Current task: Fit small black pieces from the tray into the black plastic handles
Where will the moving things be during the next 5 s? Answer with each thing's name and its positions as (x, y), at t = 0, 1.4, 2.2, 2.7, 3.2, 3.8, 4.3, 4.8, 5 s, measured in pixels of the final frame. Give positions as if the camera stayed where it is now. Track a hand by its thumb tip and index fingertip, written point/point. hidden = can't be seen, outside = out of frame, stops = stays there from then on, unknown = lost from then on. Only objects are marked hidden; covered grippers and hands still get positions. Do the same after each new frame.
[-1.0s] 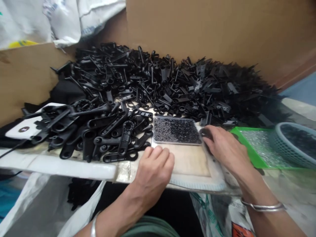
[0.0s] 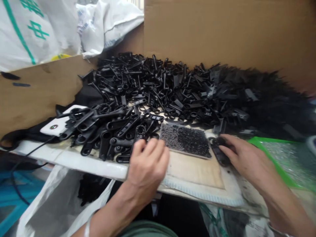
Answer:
black plastic handle: (139, 136) (179, 168) (182, 167) (184, 170) stops
small black piece: hidden hidden (196, 144) (209, 154) (202, 155) (186, 142) (180, 141) (185, 140) (185, 141)
left hand: (164, 152)/(167, 150) (174, 172)/(179, 167) (175, 173)/(181, 166) (171, 137)/(174, 144) unknown
right hand: (223, 145)/(221, 137) (194, 145)/(193, 146) (198, 144)/(194, 145) (209, 154)/(209, 152) (203, 153)/(200, 152) (187, 143)/(184, 139) (182, 142)/(179, 144) (186, 142)/(184, 144) (187, 144)/(187, 149)

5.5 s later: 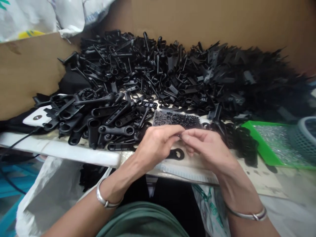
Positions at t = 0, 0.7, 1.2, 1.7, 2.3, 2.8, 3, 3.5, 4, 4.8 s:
small black piece: (181, 135) (188, 155) (186, 156) (186, 159) (186, 159) (185, 159) (193, 159) (189, 160) (183, 160) hidden
left hand: (177, 136)/(185, 132) (180, 153)/(184, 144) (181, 157)/(186, 148) (182, 158)/(188, 149) (182, 159)/(187, 158) (181, 161)/(185, 153) (172, 165)/(179, 157) (166, 159)/(171, 153) (171, 165)/(175, 157) (169, 162)/(173, 159)
right hand: (181, 134)/(183, 143) (193, 156)/(189, 152) (188, 157)/(187, 152) (188, 161)/(189, 155) (191, 164)/(187, 159) (191, 163)/(189, 160) (196, 163)/(195, 159) (193, 163)/(190, 161) (189, 165)/(184, 161) (182, 165)/(178, 168)

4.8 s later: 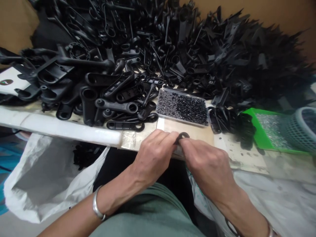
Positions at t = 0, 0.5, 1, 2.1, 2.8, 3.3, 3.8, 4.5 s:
black plastic handle: (179, 138) (177, 138) (178, 138) (185, 138) (185, 140) (230, 125) (223, 121) hidden
left hand: (175, 142)/(179, 139) (175, 144)/(177, 140) (175, 143)/(178, 142) (182, 147)/(185, 152) (183, 152)/(189, 155) (183, 146)/(191, 137) (149, 119)/(152, 117) (150, 113)/(153, 115)
right hand: (189, 145)/(183, 148) (187, 138)/(182, 136) (188, 142)/(182, 142) (195, 139)/(195, 126) (190, 140)/(193, 127) (239, 121)/(243, 104) (229, 116)/(223, 108) (192, 112)/(189, 112)

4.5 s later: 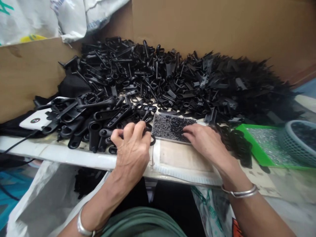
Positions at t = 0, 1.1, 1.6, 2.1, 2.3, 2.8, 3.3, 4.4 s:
black plastic handle: (147, 139) (163, 158) (163, 158) (163, 158) (163, 158) (163, 158) (163, 158) hidden
small black piece: hidden hidden (187, 130) (186, 138) (188, 142) (186, 148) (186, 153) (182, 155)
left hand: (145, 138)/(149, 140) (160, 129)/(162, 137) (162, 129)/(161, 136) (170, 130)/(173, 134) (182, 141)/(179, 137) (188, 153)/(182, 148) (189, 156)/(183, 152) (177, 158)/(181, 156)
right hand: (186, 133)/(184, 132) (187, 134)/(186, 137) (190, 132)/(186, 132) (188, 137)/(186, 133) (191, 143)/(189, 138) (191, 154)/(189, 148) (187, 155)/(185, 150) (185, 157)/(183, 158)

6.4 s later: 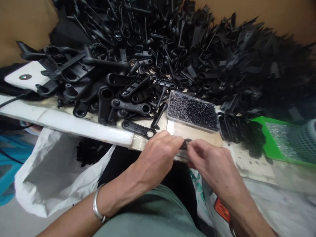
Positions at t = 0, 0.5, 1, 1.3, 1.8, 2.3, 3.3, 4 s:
black plastic handle: (183, 144) (183, 143) (182, 142) (181, 142) (180, 141) (187, 143) (201, 146) (208, 146)
left hand: (176, 148)/(180, 151) (175, 147)/(181, 149) (173, 146)/(179, 150) (178, 146)/(177, 156) (177, 144)/(176, 157) (176, 146)/(184, 147) (189, 153)/(202, 151) (197, 153)/(207, 150)
right hand: (188, 146)/(191, 158) (190, 147)/(193, 158) (191, 148)/(192, 158) (190, 144)/(191, 157) (189, 146)/(185, 154) (193, 143)/(197, 157) (215, 148)/(203, 136) (211, 149)/(204, 135)

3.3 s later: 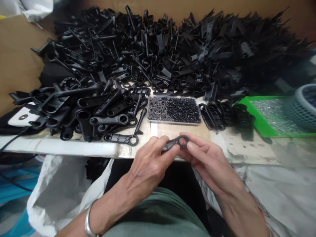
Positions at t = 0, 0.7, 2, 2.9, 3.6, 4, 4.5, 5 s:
black plastic handle: (174, 143) (179, 142) (181, 147) (235, 112) hidden hidden hidden hidden
black plastic handle: (140, 122) (140, 122) (140, 122) (140, 122) (137, 114) (166, 140) stops
left hand: (166, 152)/(179, 148) (173, 151)/(181, 146) (182, 155)/(188, 141) (138, 138)/(138, 138) (132, 120)/(133, 122) (158, 144)/(160, 152) (162, 146)/(164, 149) (163, 144)/(165, 149)
right hand: (188, 142)/(181, 133) (183, 144)/(181, 132) (195, 140)/(187, 130) (241, 106)/(234, 102) (195, 114)/(189, 112) (180, 114)/(179, 116) (181, 115)/(181, 118) (179, 137)/(172, 140)

